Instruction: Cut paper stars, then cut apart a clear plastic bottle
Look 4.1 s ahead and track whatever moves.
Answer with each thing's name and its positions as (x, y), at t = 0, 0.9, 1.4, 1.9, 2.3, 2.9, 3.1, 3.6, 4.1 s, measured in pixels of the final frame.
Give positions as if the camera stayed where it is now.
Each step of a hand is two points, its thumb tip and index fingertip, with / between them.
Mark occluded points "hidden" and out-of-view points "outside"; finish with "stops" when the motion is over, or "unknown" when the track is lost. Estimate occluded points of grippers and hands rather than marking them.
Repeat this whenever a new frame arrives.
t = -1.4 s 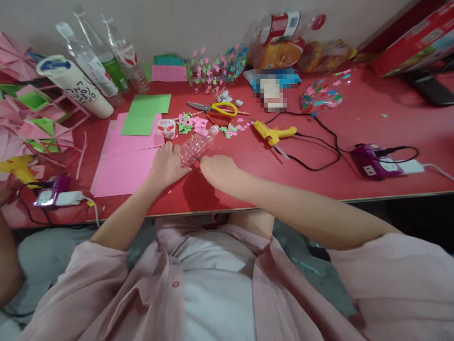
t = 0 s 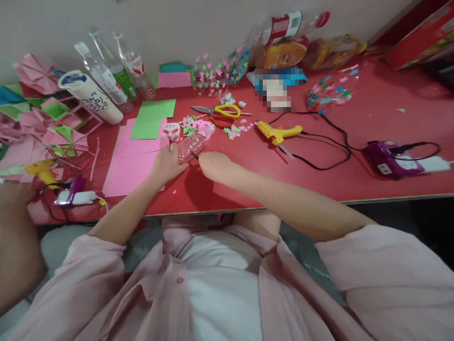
yellow and black utility knife: (201, 161) (206, 160) (207, 159) (207, 160) (206, 160) (207, 162) (209, 165) (214, 164) (211, 167)
left hand: (187, 162)/(179, 147) (190, 162)/(181, 146) (192, 163)/(183, 144) (191, 164)/(186, 153) stops
right hand: (207, 163)/(204, 166) (206, 162)/(208, 158) (208, 159)/(208, 156) (209, 161)/(209, 157) (211, 161)/(208, 160) (211, 165)/(208, 166) (214, 166)/(209, 168) (213, 167)/(212, 172) (210, 164)/(206, 163)

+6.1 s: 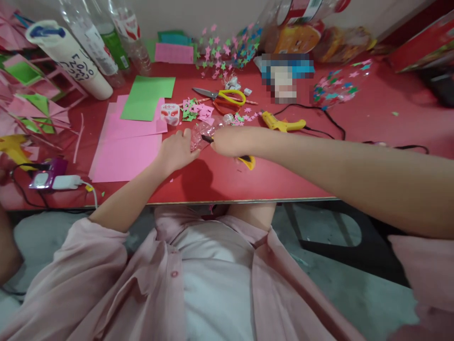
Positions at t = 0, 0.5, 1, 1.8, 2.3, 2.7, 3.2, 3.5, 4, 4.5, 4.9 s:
clear plastic bottle (neck part): (206, 132) (209, 133) (205, 132) (200, 129) (189, 128) (190, 120) (189, 120) (189, 118) (196, 120) (223, 125) (223, 125)
clear plastic bottle base: hidden hidden hidden (178, 152) (166, 139) (165, 103) (164, 107) (155, 108) (146, 108) (148, 107) (161, 111)
yellow and black utility knife: (228, 150) (218, 163) (213, 158) (213, 157) (228, 153) (234, 131) (230, 91) (226, 83) stops
left hand: (199, 150)/(191, 138) (200, 152)/(188, 134) (194, 152)/(186, 132) (189, 149)/(185, 134) (169, 138)/(170, 130) (171, 94)/(172, 85) (167, 102)/(164, 92) (154, 100)/(148, 93) (142, 99)/(140, 96) (143, 99)/(147, 98) (160, 102)/(157, 95)
right hand: (214, 135)/(219, 144) (211, 159)/(215, 159) (205, 155)/(208, 154) (207, 155)/(209, 153) (221, 159)/(225, 153) (224, 127)/(238, 140) (225, 93)/(228, 94) (224, 89)/(222, 84) (207, 136)/(194, 118) (203, 121)/(192, 101) (195, 117)/(191, 118)

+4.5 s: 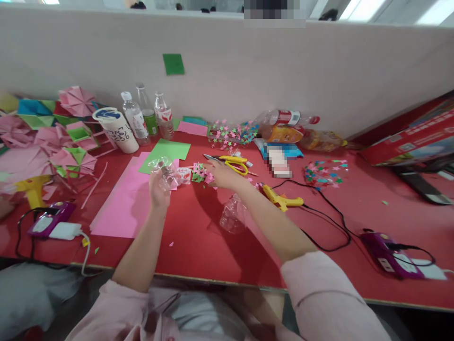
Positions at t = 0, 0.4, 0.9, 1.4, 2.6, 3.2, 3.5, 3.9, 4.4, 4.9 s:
clear plastic bottle base: (163, 173) (173, 177) (190, 182) (194, 185) (199, 186) (197, 188) (185, 179) (186, 178) (196, 187) (196, 188)
green punched paper scraps: (199, 172) (198, 172) (203, 176) (195, 182) (200, 186) (197, 189) (183, 180) (184, 178) hidden hidden
pink punched paper scraps: (209, 176) (209, 176) (209, 176) (209, 176) (209, 176) (209, 176) (209, 176) (208, 191) (199, 185) (198, 189)
left hand: (161, 168)/(164, 165) (174, 172)/(172, 164) (199, 191)/(194, 172) (205, 195)/(196, 168) (207, 195)/(196, 169) (207, 192)/(202, 175) (196, 183)/(182, 159) (197, 184)/(183, 160) (203, 191)/(199, 167) (203, 191)/(200, 176)
right hand: (207, 184)/(200, 166) (200, 179)/(196, 177) (206, 173)/(200, 173) (198, 179)/(201, 184) (206, 179)/(198, 176) (202, 178)/(201, 178) (222, 187)/(211, 177) (214, 195)/(205, 192) (208, 179)/(203, 182) (205, 182)/(201, 189)

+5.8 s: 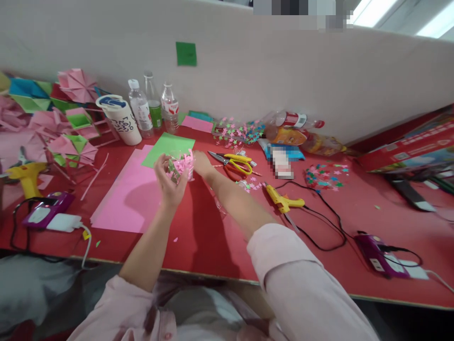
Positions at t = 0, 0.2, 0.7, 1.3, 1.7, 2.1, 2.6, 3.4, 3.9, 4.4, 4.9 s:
clear plastic bottle base: (179, 168) (181, 167) (192, 177) (180, 167) (182, 168) (182, 168) (170, 166) (191, 180) (194, 181) (180, 170) (195, 180)
green punched paper scraps: (172, 168) (175, 168) (175, 167) (174, 167) (177, 166) (176, 168) (165, 161) hidden hidden hidden hidden
pink punched paper scraps: (184, 165) (186, 164) (196, 181) (183, 165) (185, 167) (185, 167) (171, 165) (193, 184) (194, 184) (181, 172) (195, 183)
white and red bottle label: hidden hidden hidden hidden hidden hidden (188, 167) (194, 176) (196, 179) (183, 168) (197, 179)
left hand: (186, 170)/(166, 154) (190, 171)/(171, 152) (201, 182)/(202, 164) (185, 171)/(171, 154) (189, 173)/(176, 154) (185, 173)/(172, 154) (178, 170)/(164, 150) (198, 184)/(198, 174) (197, 184)/(198, 175) (184, 175)/(181, 171) (196, 185)/(197, 177)
right hand: (187, 160)/(187, 162) (199, 150)/(197, 152) (204, 176)/(199, 180) (209, 193)/(206, 191) (212, 180)/(211, 181) (202, 159)/(200, 163) (192, 164)/(192, 165) (199, 182)/(193, 178) (202, 176)/(198, 175) (210, 190)/(207, 193) (213, 170)/(208, 170)

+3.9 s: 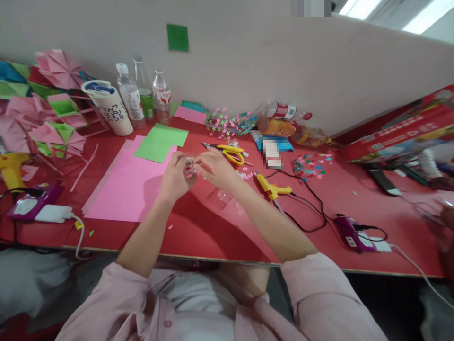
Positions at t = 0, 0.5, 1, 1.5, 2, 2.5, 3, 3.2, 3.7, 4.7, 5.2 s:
clear plastic bottle (neck part): (220, 197) (220, 197) (220, 197) (220, 197) (231, 193) (238, 198) (238, 198) (238, 198) (233, 191) (198, 171) (202, 170)
clear plastic bottle base: (188, 169) (174, 158) (189, 168) (195, 175) hidden hidden hidden hidden hidden hidden hidden
pink punched paper scraps: (189, 170) (175, 159) (190, 170) (195, 177) hidden hidden hidden hidden hidden hidden hidden
white and red bottle label: (190, 166) (177, 156) (192, 166) (196, 169) (174, 200) (151, 232) (125, 268) stops
left hand: (192, 172)/(192, 163) (178, 163)/(175, 159) (190, 173)/(191, 165) (198, 178)/(201, 168) unknown
right hand: (196, 163)/(192, 163) (204, 179)/(201, 182) (207, 158)/(202, 158) (205, 170)/(200, 172) (230, 185)/(230, 180) (176, 181)/(181, 166) (151, 268)/(155, 265) (224, 184)/(219, 179) (248, 174)/(241, 174) (232, 169)/(228, 167) (227, 158)/(228, 156)

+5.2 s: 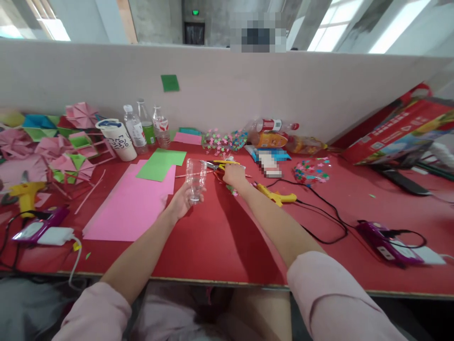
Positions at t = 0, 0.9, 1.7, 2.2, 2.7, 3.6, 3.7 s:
clear plastic bottle (neck part): (196, 181) (213, 189) (206, 173) (197, 178) (197, 182) (195, 178) (195, 178)
scissors with yellow and red handles: (221, 170) (239, 179) (235, 190) (233, 196) (233, 197) (230, 203) (230, 203)
left hand: (193, 180)/(199, 182) (213, 204)/(202, 180) (206, 188)/(195, 171) (198, 190)/(187, 177) (193, 184)/(193, 183) (192, 187)/(176, 173) (192, 187)/(176, 173)
right hand: (223, 172)/(225, 171) (230, 183)/(230, 191) unknown

